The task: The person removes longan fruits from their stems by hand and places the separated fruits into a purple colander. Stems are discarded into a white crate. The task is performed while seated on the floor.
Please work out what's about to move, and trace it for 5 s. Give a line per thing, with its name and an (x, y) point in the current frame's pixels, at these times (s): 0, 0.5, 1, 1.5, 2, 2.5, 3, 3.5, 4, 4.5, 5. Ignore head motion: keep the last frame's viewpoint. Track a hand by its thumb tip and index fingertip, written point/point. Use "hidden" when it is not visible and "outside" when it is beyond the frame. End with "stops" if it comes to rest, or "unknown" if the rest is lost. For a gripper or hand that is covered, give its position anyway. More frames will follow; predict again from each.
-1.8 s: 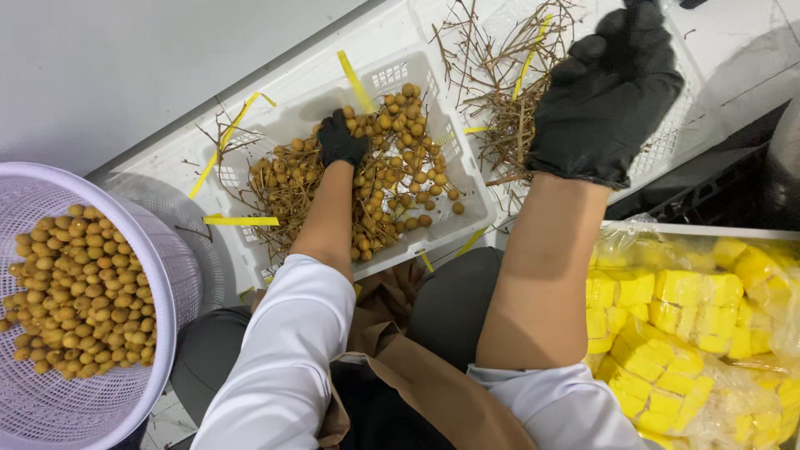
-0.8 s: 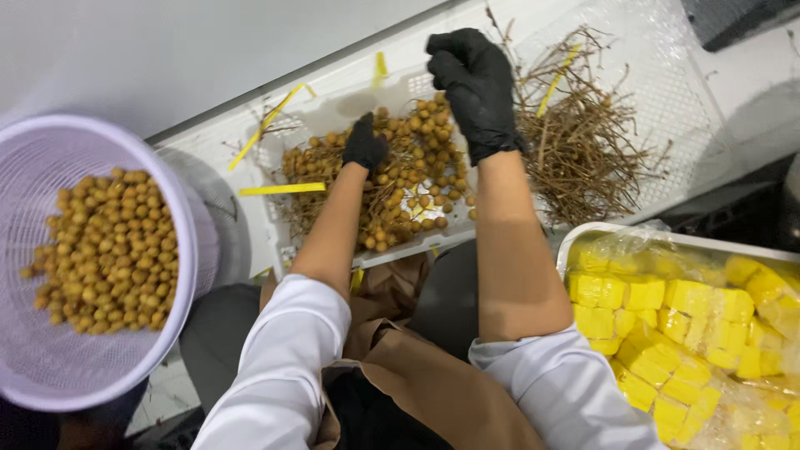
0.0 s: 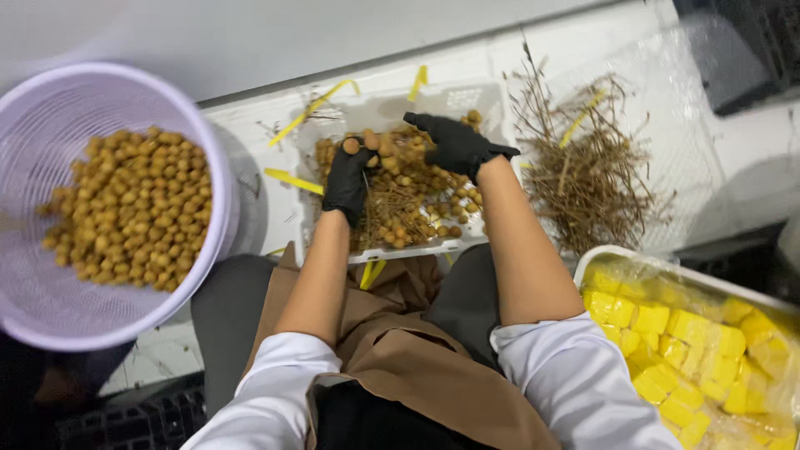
longan bunch on stem: (372, 146) (371, 147) (360, 125) (372, 151) (375, 159) (372, 169) (372, 151) (373, 177) (374, 174) (389, 193) (364, 194)
left hand: (368, 145)/(368, 139) (354, 138)/(363, 129) (369, 136)/(380, 130) (379, 159)/(381, 156) (384, 171)/(383, 163) (381, 163)/(378, 168) (382, 167)/(370, 165) (385, 178)/(383, 173) (388, 190)/(385, 183) (399, 185)/(401, 189) (354, 169)/(360, 163)
right hand: (423, 156)/(408, 113) (381, 180)/(376, 140) (379, 163)/(377, 130) (394, 143)/(390, 120) (393, 148)/(389, 140) (384, 134)/(392, 142) (394, 121)/(399, 117) (425, 97)/(421, 115) (380, 174)/(375, 160) (450, 102)/(447, 111) (340, 117)/(344, 81)

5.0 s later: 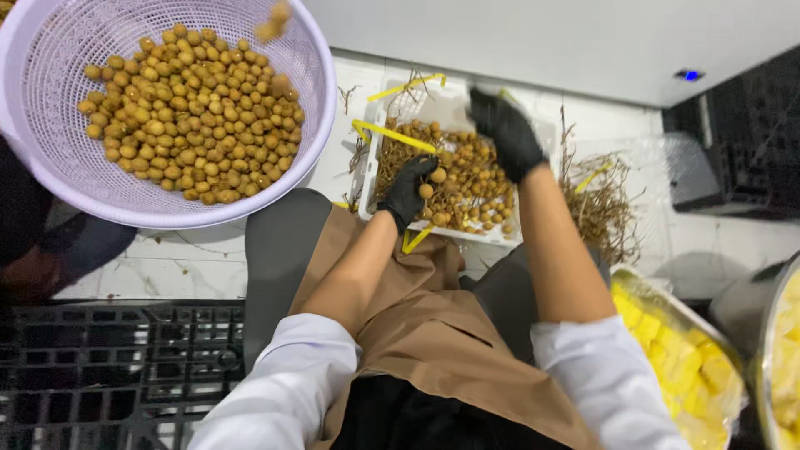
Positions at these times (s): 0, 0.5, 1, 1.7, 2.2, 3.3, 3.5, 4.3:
longan bunch on stem: (431, 181) (435, 190) (434, 197) (438, 182) (436, 176) (427, 173) (432, 164) (439, 171)
left hand: (432, 157)/(438, 155) (447, 180)/(448, 175) (427, 173)/(431, 169) (441, 179)/(446, 170) (441, 184)/(437, 150) (415, 155)/(422, 147) (427, 164)/(429, 154) (442, 182)/(444, 163)
right hand: (468, 109)/(472, 83) (457, 184)/(451, 180) (468, 173)/(456, 169) (448, 182)/(445, 178) (465, 166)/(466, 154) (486, 156)/(474, 146) (440, 179)/(446, 166) (447, 171)/(448, 165)

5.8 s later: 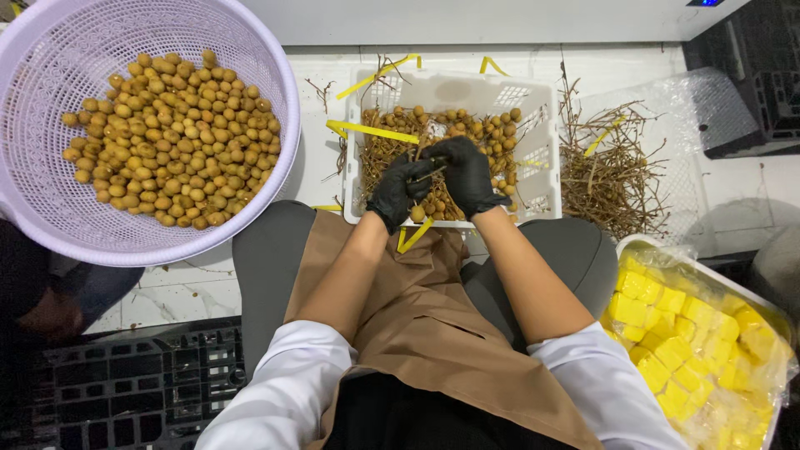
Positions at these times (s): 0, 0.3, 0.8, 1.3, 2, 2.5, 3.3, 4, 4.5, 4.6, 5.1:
longan bunch on stem: (422, 181) (410, 183) (406, 180) (370, 161) hidden hidden hidden hidden hidden hidden hidden
left hand: (424, 161)/(425, 157) (410, 158)/(409, 149) (392, 149)/(388, 142) (380, 147)/(372, 142) (353, 136)/(361, 139) (433, 169)/(442, 163) (428, 232)/(431, 205) (426, 143)/(432, 135) (418, 153)/(421, 133) (416, 155)/(419, 135) (411, 150)/(413, 131)
right hand: (443, 163)/(431, 150) (463, 140)/(454, 135) (417, 172)/(415, 174) (394, 192)/(392, 188) (414, 93)/(406, 76) (504, 136)/(500, 122) (528, 115)/(527, 107) (456, 140)/(446, 128) (459, 122)/(457, 117) (464, 119)/(466, 109) (442, 134)/(438, 125)

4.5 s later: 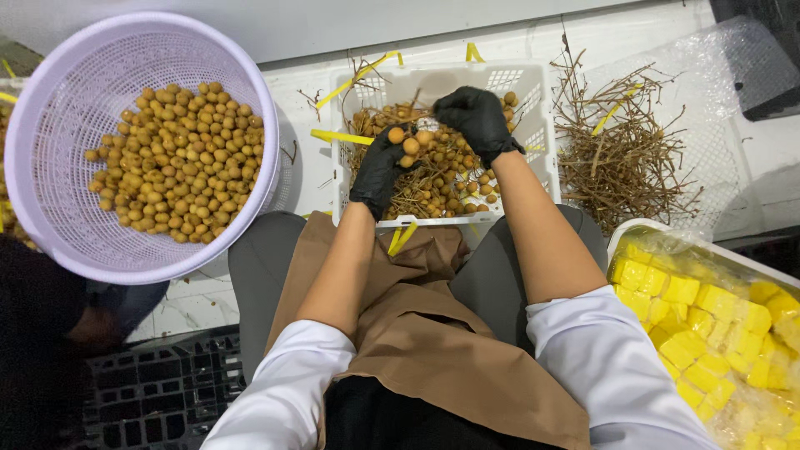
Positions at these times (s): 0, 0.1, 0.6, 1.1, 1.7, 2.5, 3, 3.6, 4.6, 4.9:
longan bunch on stem: (410, 141) (410, 146) (408, 136) (404, 142) (419, 151) (411, 139) (419, 165) (412, 157) (405, 139) (398, 139)
left hand: (405, 148)/(407, 127) (404, 151)/(406, 129) (398, 146)/(400, 127) (399, 131)/(405, 133) (398, 134)/(406, 135) (401, 122)/(409, 120) (409, 140)/(418, 136) (401, 128)/(405, 128) (389, 126)/(393, 126) (376, 121)/(382, 118)
right hand: (441, 111)/(439, 107) (446, 107)/(449, 97) (421, 127)/(416, 117) (413, 164)/(412, 142) (445, 109)/(434, 109) (408, 141)/(415, 123) (420, 131)/(426, 142) (410, 139)/(414, 137) (406, 131)/(408, 126) (418, 119)/(413, 107)

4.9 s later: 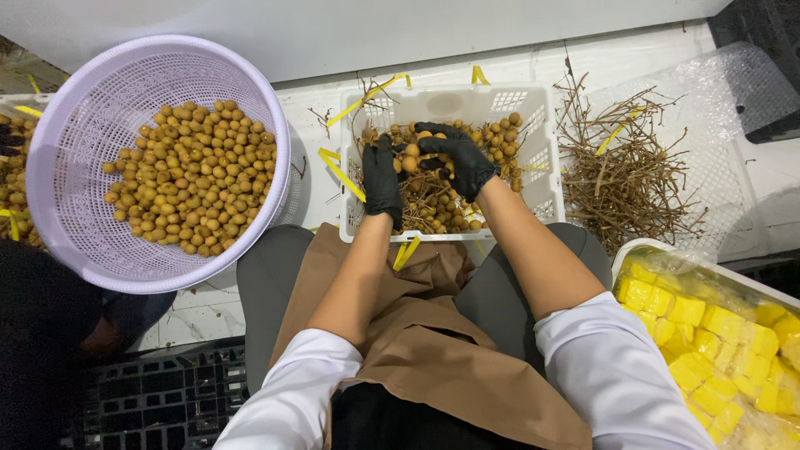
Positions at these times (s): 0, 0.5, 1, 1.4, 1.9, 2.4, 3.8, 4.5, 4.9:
bundle of bare stems: hidden hidden (389, 167) (389, 167) (389, 167) hidden (394, 180) (412, 168) (478, 147)
left hand: (385, 140)/(391, 137) (406, 170)/(405, 164) (418, 170)/(417, 161) (411, 166)/(416, 164) (412, 159)/(412, 155) (402, 158)/(402, 157) (384, 175)/(381, 180) (375, 177)/(381, 180) (390, 180)/(390, 179)
right hand: (427, 139)/(421, 128) (411, 97)/(419, 80) (415, 173)/(423, 166) (429, 160)/(423, 160) (417, 165)/(423, 162) (411, 168)/(415, 159) (405, 215)/(410, 166) (436, 165)/(433, 152) (503, 132)/(504, 137)

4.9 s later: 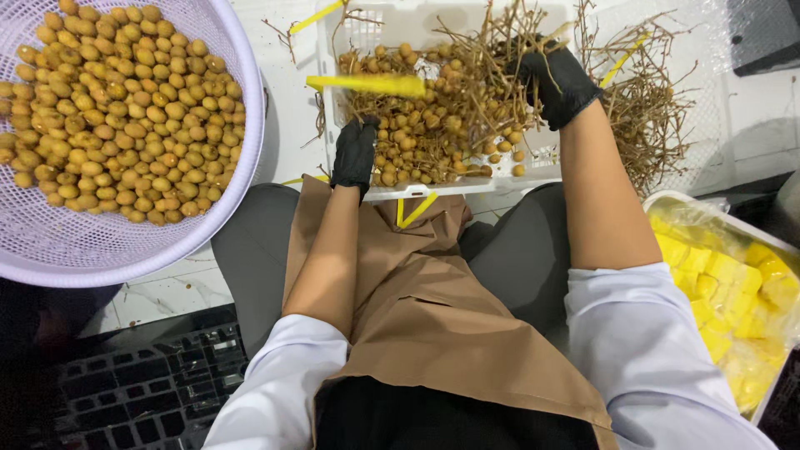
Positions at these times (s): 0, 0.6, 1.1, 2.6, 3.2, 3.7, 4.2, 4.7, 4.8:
bundle of bare stems: (490, 75) (494, 64) (521, 63) (655, 109) stops
single longan: hidden hidden (436, 151) (413, 123) (415, 133) (510, 123) (609, 112) stops
short bare stem: hidden hidden hidden hidden hidden hidden (409, 89) (703, 54) hidden
left hand: (377, 114)/(374, 112) (444, 116)/(441, 103) (447, 129)/(448, 121) (412, 129)/(411, 114) (415, 134)/(417, 124) (426, 122)/(401, 114) (416, 125)/(424, 127) (391, 134)/(399, 118) (401, 142)/(410, 121)
right hand: (512, 55)/(512, 61) (525, 34)/(525, 47) (533, 25)/(519, 34) (474, 90)/(478, 47) (428, 141)/(429, 137) (653, 37)/(698, 17) (424, 109)/(419, 102) (610, 48)/(661, 36) (627, 44)/(699, 25)

